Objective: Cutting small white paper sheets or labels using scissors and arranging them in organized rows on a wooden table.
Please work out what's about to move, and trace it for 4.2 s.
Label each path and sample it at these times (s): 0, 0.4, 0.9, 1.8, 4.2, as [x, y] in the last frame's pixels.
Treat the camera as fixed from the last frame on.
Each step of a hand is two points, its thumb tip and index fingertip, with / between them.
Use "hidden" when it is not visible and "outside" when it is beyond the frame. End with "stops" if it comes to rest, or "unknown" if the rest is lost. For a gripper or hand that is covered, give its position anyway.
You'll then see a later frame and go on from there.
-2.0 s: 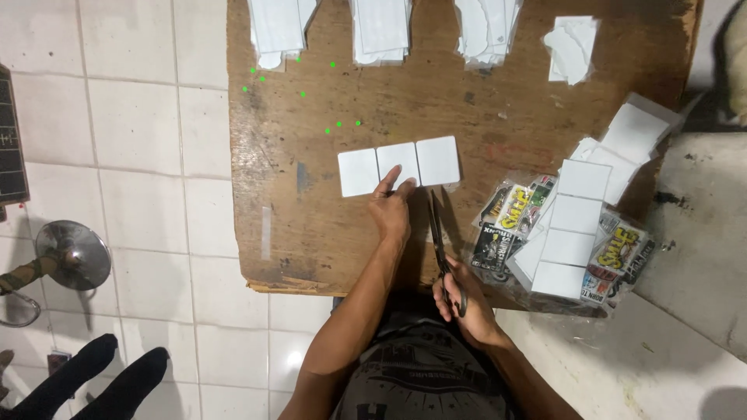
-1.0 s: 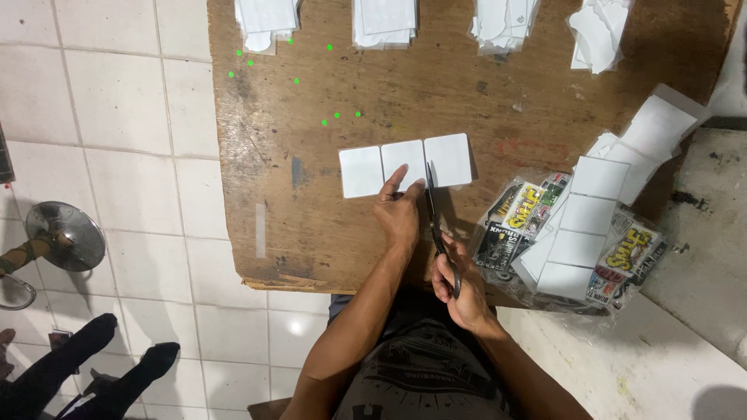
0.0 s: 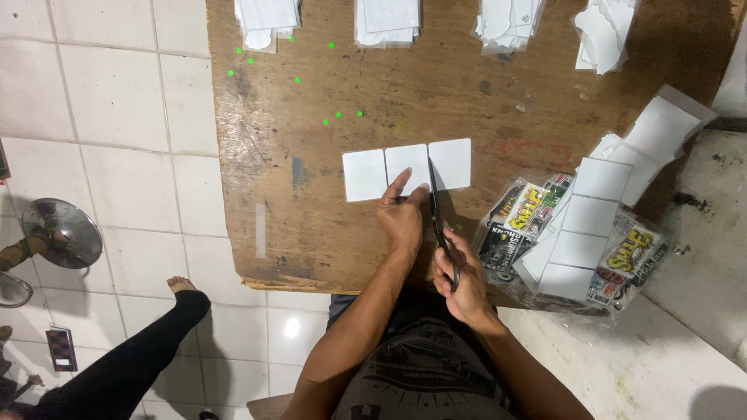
black scissors: [439, 226] [438, 217] [436, 204] [462, 256] hidden
white label sheet: [407, 169] [407, 169] [386, 184] [416, 163] [451, 159]
left hand: [426, 187]/[406, 169] [427, 190]/[408, 173] [426, 201]/[407, 183] [417, 183]/[401, 166] [444, 186]/[444, 192]
right hand: [439, 249]/[440, 230] [439, 241]/[442, 221] [441, 225]/[441, 205] [466, 277]/[465, 251] [374, 230]/[372, 192]

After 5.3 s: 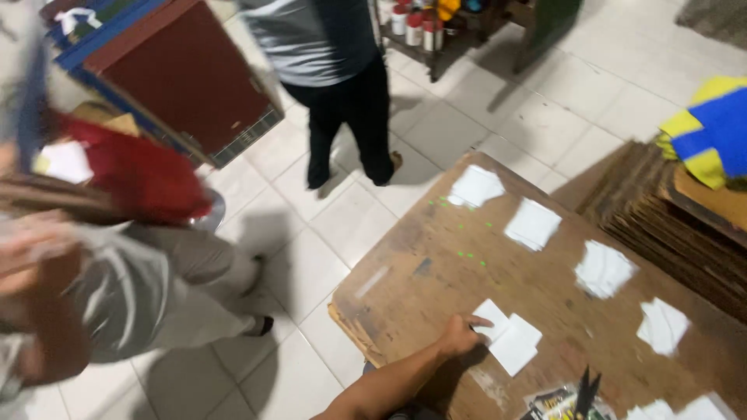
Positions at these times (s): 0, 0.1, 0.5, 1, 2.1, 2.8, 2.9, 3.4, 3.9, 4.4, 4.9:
black scissors: [582, 404] [582, 404] hidden hidden [581, 414] [582, 406] [584, 407] [528, 409] [515, 378] [515, 365] [507, 374]
white label sheet: [502, 336] [504, 338] [511, 327] [512, 347] [502, 327] [504, 328] [504, 327] [520, 316] stops
left hand: [488, 342]/[491, 326] [489, 342]/[494, 327] [492, 331]/[495, 315] [496, 337]/[501, 323] [493, 335]/[491, 315] [494, 337]/[491, 317] [494, 335]/[490, 316] [511, 324]/[504, 308] [526, 325]/[516, 309] [519, 325]/[510, 310] [519, 327]/[510, 311]

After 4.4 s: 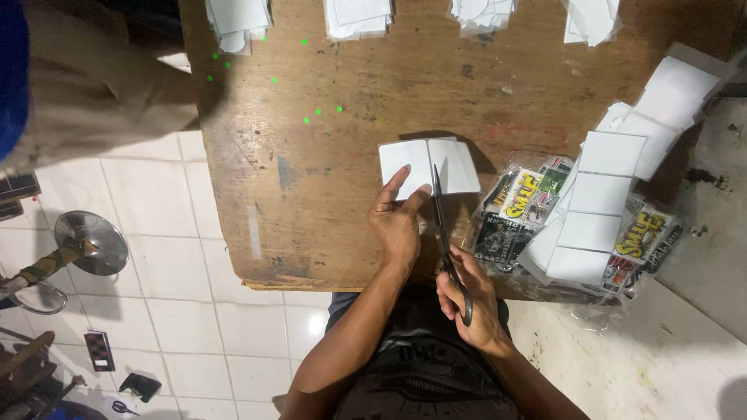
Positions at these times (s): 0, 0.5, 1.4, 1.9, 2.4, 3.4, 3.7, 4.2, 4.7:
black scissors: [445, 246] [445, 248] [443, 242] [442, 229] [439, 204] [544, 172] stops
white label sheet: [427, 167] [428, 167] [416, 171] [409, 176] [405, 175] [349, 204] [384, 178] [266, 143] [233, 155]
small white label: [446, 140] [446, 140] [446, 140] [446, 140] [446, 140] [426, 182] [391, 194] [311, 130] outside
small white label: hidden hidden hidden [450, 167] [450, 167] [429, 177] [391, 186] [271, 143] [243, 156]
left hand: [426, 187]/[408, 168] [427, 188]/[409, 169] [425, 191]/[409, 173] [428, 195]/[412, 176] [427, 195]/[405, 174] [362, 222]/[341, 201] [393, 186]/[390, 179] [271, 158]/[272, 156] [240, 167]/[244, 166]
right hand: [443, 275]/[443, 245] [438, 276]/[445, 245] [437, 268]/[442, 238] [436, 256]/[437, 236] [436, 224]/[435, 213] [431, 187]/[432, 164] [393, 200]/[390, 174] [328, 140]/[340, 97] [248, 17]/outside

